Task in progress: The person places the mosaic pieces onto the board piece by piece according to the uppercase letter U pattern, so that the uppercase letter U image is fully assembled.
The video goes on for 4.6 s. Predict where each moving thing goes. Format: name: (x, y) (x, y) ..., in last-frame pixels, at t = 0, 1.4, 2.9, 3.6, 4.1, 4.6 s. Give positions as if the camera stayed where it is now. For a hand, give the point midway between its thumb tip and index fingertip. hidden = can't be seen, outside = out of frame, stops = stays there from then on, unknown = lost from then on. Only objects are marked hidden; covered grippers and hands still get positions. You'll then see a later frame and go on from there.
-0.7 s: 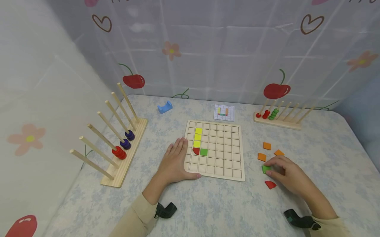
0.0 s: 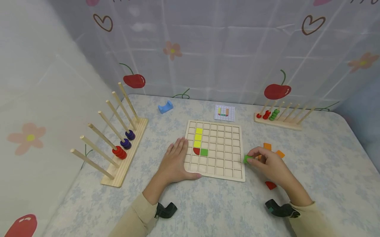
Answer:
green square tile: (246, 159) (212, 153) stops
red quarter-circle tile: (271, 185) (271, 185) (271, 185) (269, 181) (269, 175) (254, 163)
right hand: (248, 159) (212, 154) (265, 178) (265, 183) (265, 176) (253, 165)

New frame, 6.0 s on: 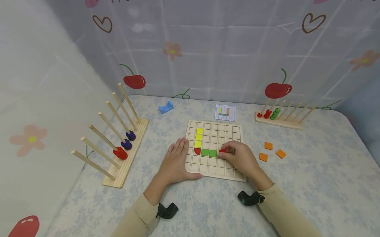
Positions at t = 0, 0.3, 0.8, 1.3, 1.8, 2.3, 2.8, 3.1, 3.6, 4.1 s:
right hand: (220, 153) (220, 153) (220, 154) (220, 155) (237, 153) (261, 155) (263, 157) stops

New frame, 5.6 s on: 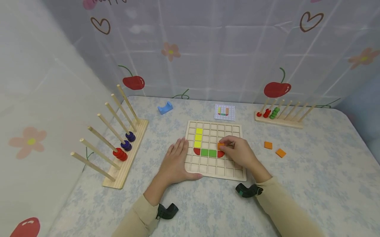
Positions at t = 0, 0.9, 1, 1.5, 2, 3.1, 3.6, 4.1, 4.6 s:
orange square tile: (268, 145) (268, 145) (268, 145) (268, 145) (267, 144) (257, 142) (235, 139) (223, 139) (220, 140)
right hand: (221, 145) (222, 147) (225, 145) (256, 140) (269, 143) (258, 140) (236, 137) (224, 137) (221, 138)

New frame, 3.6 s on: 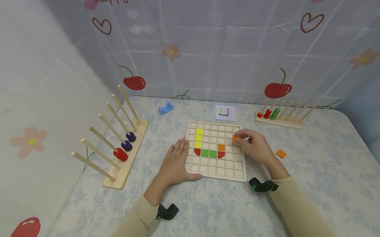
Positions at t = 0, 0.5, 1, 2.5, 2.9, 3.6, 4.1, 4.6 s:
orange square tile: (235, 140) (223, 140) stops
orange square tile: (281, 153) (281, 153) (281, 153) (281, 153) (281, 153) (280, 152) (274, 151) (246, 140)
right hand: (236, 137) (224, 138) (222, 138) (241, 143) (266, 147) (280, 152) (275, 149) (248, 138)

